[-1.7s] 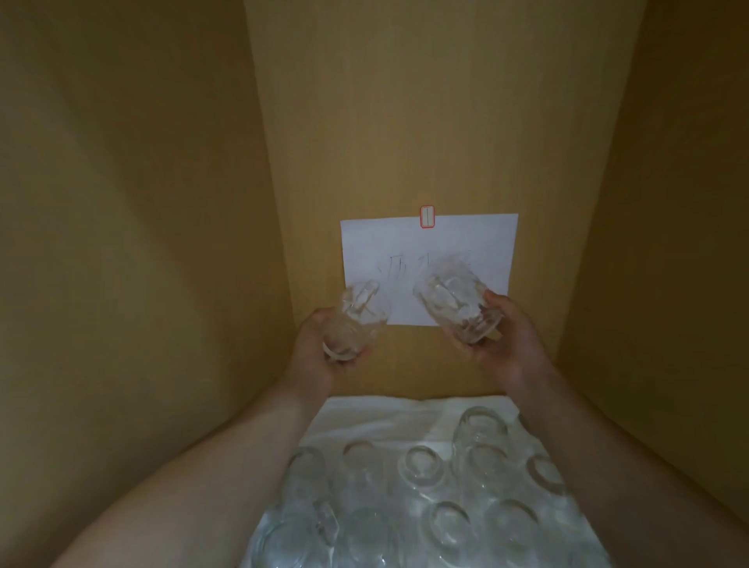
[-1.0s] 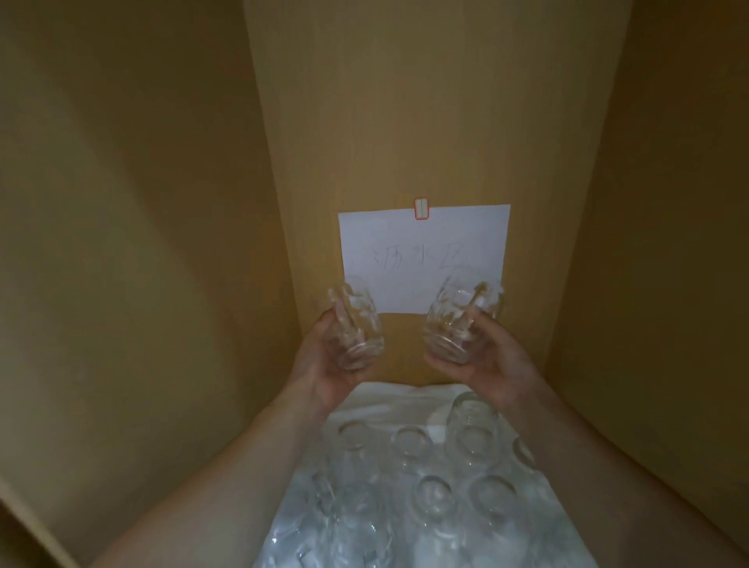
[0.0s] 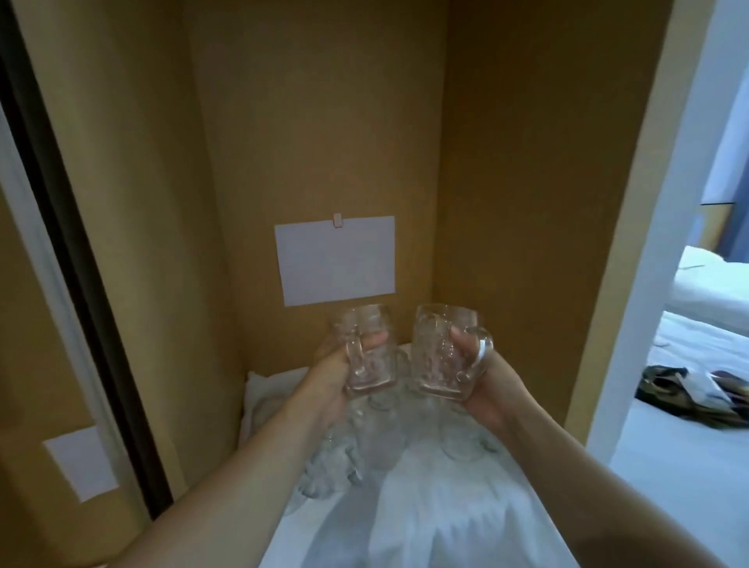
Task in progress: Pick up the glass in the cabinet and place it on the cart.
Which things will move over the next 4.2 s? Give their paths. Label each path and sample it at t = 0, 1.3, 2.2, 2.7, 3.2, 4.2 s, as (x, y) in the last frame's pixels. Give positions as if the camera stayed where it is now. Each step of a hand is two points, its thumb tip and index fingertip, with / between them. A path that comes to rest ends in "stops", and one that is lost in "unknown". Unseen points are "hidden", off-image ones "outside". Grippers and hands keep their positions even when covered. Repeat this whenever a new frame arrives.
dimpled glass mug: (446, 350) outside outside outside hidden hidden
dimpled glass mug: (367, 349) outside outside outside outside hidden
left hand: (391, 341)/(383, 335) outside outside outside outside unknown
right hand: (443, 333)/(425, 330) outside outside outside unknown

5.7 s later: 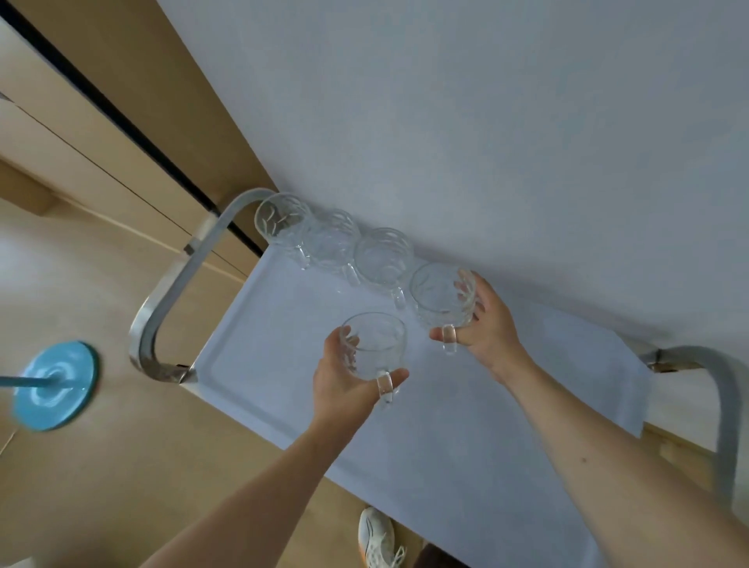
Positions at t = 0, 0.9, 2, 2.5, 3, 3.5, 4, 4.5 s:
dimpled glass mug: (442, 299) (437, 280) (437, 280) (437, 280) (437, 280) (437, 280) (437, 280) hidden
dimpled glass mug: (374, 348) (410, 358) (504, 349) (505, 309) (498, 318) (498, 318) (498, 318) hidden
left hand: (409, 373)/(354, 327) (441, 398)/(395, 339) (421, 403)/(414, 358) (417, 362)/(409, 325) (428, 356)/(426, 309) (473, 396)/(492, 316) unknown
right hand: (428, 338)/(457, 271) (472, 337)/(493, 306) (481, 379)/(532, 324) (482, 338)/(534, 284) (486, 360)/(558, 307) (519, 461)/(649, 406) unknown

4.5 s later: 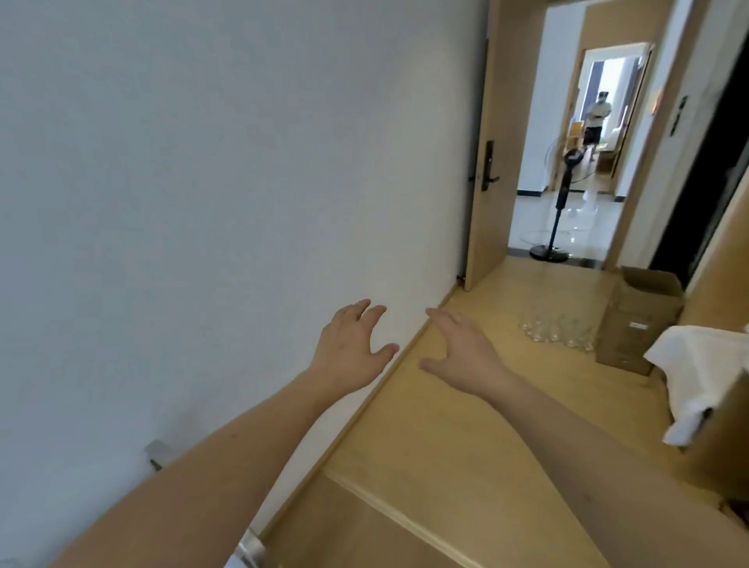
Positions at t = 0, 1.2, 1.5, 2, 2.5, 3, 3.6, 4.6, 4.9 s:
left hand: (396, 341)/(380, 302) (568, 269)/(568, 247) (588, 274)/(595, 255) (669, 282)/(679, 263) outside outside outside outside outside
right hand: (416, 360)/(430, 306) (579, 285)/(608, 262) (600, 293)/(634, 273) (677, 298)/(716, 287) outside outside outside outside outside

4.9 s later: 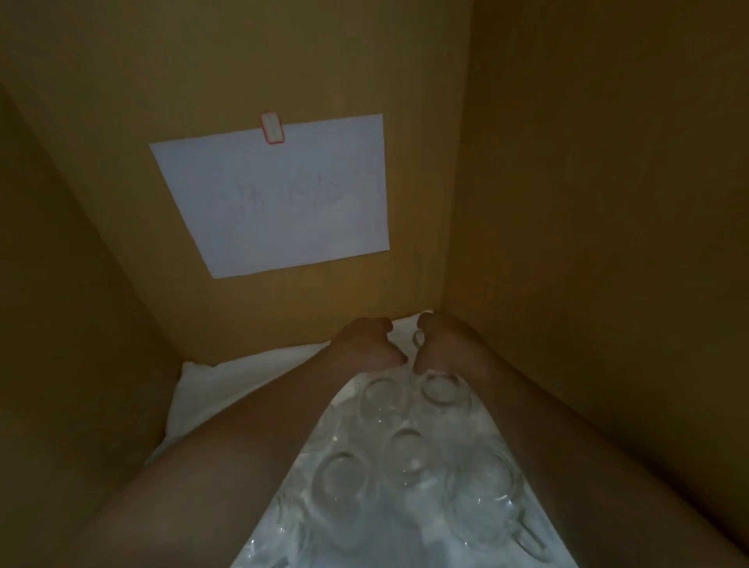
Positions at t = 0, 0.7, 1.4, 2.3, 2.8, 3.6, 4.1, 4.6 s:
dimpled glass mug: (375, 348) (361, 309) (251, 311) hidden hidden hidden hidden hidden
tall clear glass tumbler: (423, 340) (427, 313) (430, 319) hidden hidden hidden hidden hidden
left hand: (406, 359)/(389, 325) (376, 307)/(355, 275) (209, 296)/(265, 289) unknown
right hand: (419, 363)/(421, 323) (405, 337)/(433, 291) (430, 335)/(429, 334) unknown

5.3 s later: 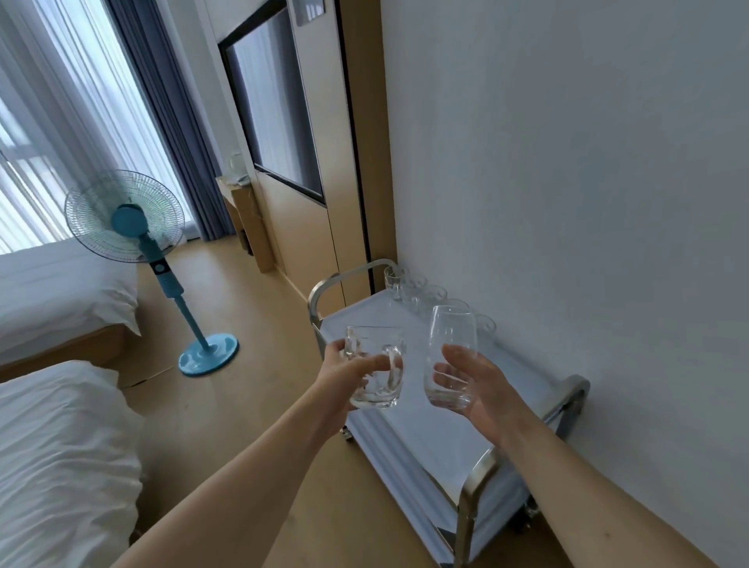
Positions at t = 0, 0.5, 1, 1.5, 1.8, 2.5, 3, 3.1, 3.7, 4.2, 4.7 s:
dimpled glass mug: (374, 367) (395, 349) (396, 339) (435, 363) (472, 365) (513, 363) (514, 356) stops
tall clear glass tumbler: (451, 357) (456, 341) (441, 335) (466, 343) (505, 339) (545, 340) (543, 343) (541, 345) (473, 336) (366, 342) (336, 395)
left hand: (397, 362)/(361, 340) (413, 347)/(391, 328) (398, 340)/(399, 316) (428, 375)/(444, 333) (462, 380)/(488, 335) (495, 367)/(524, 342) (502, 363)/(524, 331) (501, 365)/(524, 329) (453, 341)/(463, 313) (369, 350)/(381, 331) (331, 399)/(341, 386)
right hand: (439, 352)/(440, 355) (445, 333)/(453, 339) (430, 328)/(448, 340) (460, 335)/(472, 349) (497, 332)/(507, 345) (534, 333)/(547, 348) (531, 334)/(544, 349) (531, 337)/(543, 350) (464, 328)/(484, 343) (360, 333)/(387, 353) (329, 391)/(353, 402)

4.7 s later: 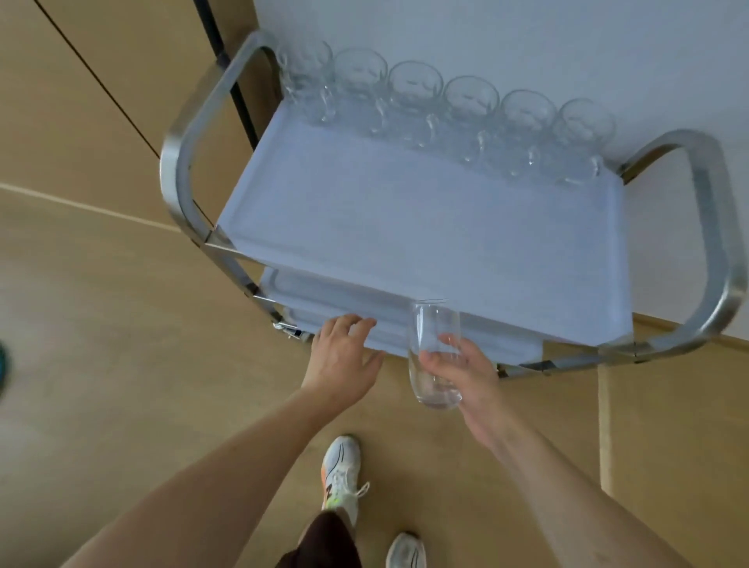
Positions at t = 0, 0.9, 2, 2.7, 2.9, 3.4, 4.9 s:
tall clear glass tumbler: (435, 354) (403, 316) (406, 215) (407, 196) (407, 195) (400, 215) hidden
left hand: (380, 351)/(369, 321) (373, 306)/(363, 283) (374, 266)/(365, 252) (374, 266)/(365, 254) (373, 266)/(364, 255) (374, 267)/(366, 254) (745, 133)/(742, 39)
right hand: (420, 356)/(435, 335) (388, 322)/(406, 295) (393, 223)/(412, 207) (390, 203)/(417, 186) (390, 204)/(420, 188) (389, 241)/(421, 221) outside

